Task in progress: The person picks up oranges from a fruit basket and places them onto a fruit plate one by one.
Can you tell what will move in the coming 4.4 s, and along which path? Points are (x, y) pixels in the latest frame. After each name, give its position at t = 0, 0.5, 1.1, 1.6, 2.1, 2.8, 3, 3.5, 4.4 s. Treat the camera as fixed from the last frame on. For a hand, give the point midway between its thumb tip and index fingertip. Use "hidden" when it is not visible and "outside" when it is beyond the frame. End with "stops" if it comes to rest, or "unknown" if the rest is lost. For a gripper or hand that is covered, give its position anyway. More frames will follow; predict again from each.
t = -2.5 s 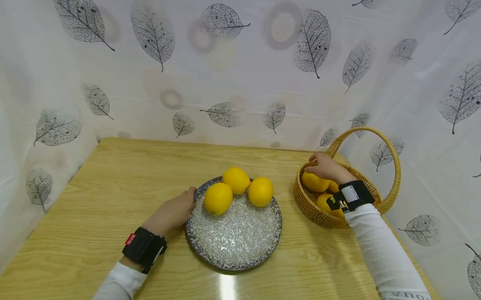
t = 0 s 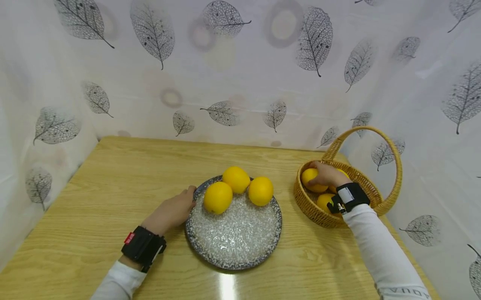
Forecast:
yellow orange: (314, 179) (314, 179) (313, 178) (313, 177) (313, 177) (312, 173) (311, 173) (309, 172) (283, 178)
right hand: (308, 176) (306, 176) (308, 175) (307, 174) (306, 174) (307, 171) (307, 171) (305, 170) (279, 176)

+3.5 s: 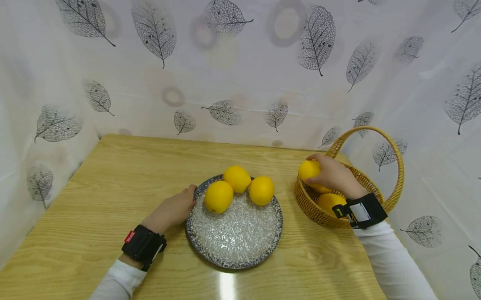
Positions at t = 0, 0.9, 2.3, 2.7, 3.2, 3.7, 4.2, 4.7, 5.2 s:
yellow orange: (310, 172) (284, 178) (240, 199) (236, 201) stops
right hand: (306, 169) (280, 176) (236, 200) (232, 202) stops

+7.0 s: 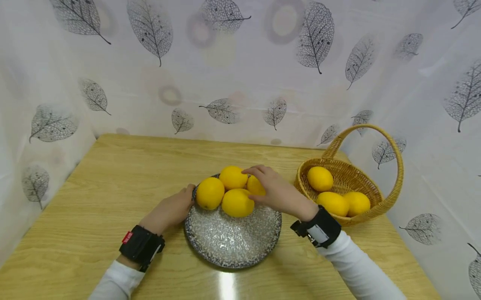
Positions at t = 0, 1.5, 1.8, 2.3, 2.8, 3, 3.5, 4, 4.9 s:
right hand: (246, 186) (312, 167) (314, 174) (312, 175) (312, 175) (312, 175) (316, 176) (317, 171) (313, 168)

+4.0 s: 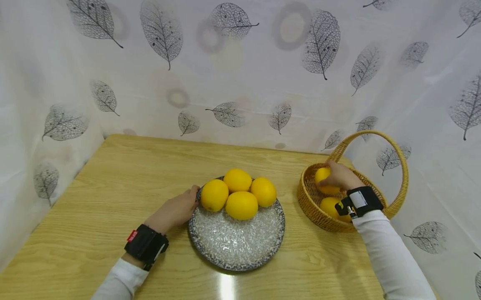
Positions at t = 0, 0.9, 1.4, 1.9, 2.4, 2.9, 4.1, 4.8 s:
yellow orange: (327, 180) (323, 176) (318, 174) (310, 174) (298, 176) (283, 185) (235, 206) (224, 214)
right hand: (321, 175) (318, 172) (313, 171) (304, 171) (292, 175) (278, 184) (227, 209) (216, 217)

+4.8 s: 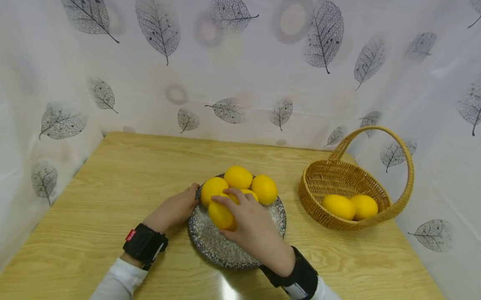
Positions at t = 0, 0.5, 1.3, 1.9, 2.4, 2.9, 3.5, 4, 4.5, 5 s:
yellow orange: (223, 213) (216, 220) (211, 225) stops
right hand: (215, 216) (207, 224) (204, 228) (204, 230) (204, 229) (204, 229) (207, 222) (229, 195) (260, 172) (289, 161)

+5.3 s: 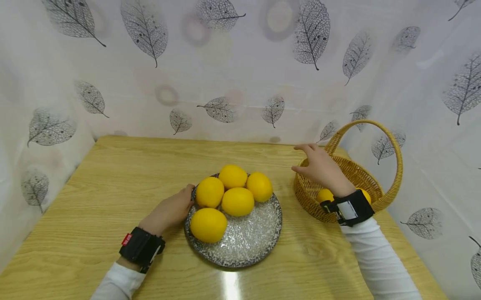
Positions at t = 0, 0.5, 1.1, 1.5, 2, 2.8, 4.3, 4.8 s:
yellow orange: (332, 201) (332, 201) (332, 201) (332, 201) (331, 199) (326, 197) (321, 190) (322, 187)
right hand: (294, 158) (310, 164) (319, 181) (319, 190) (319, 194) (315, 193) (312, 186) (312, 184)

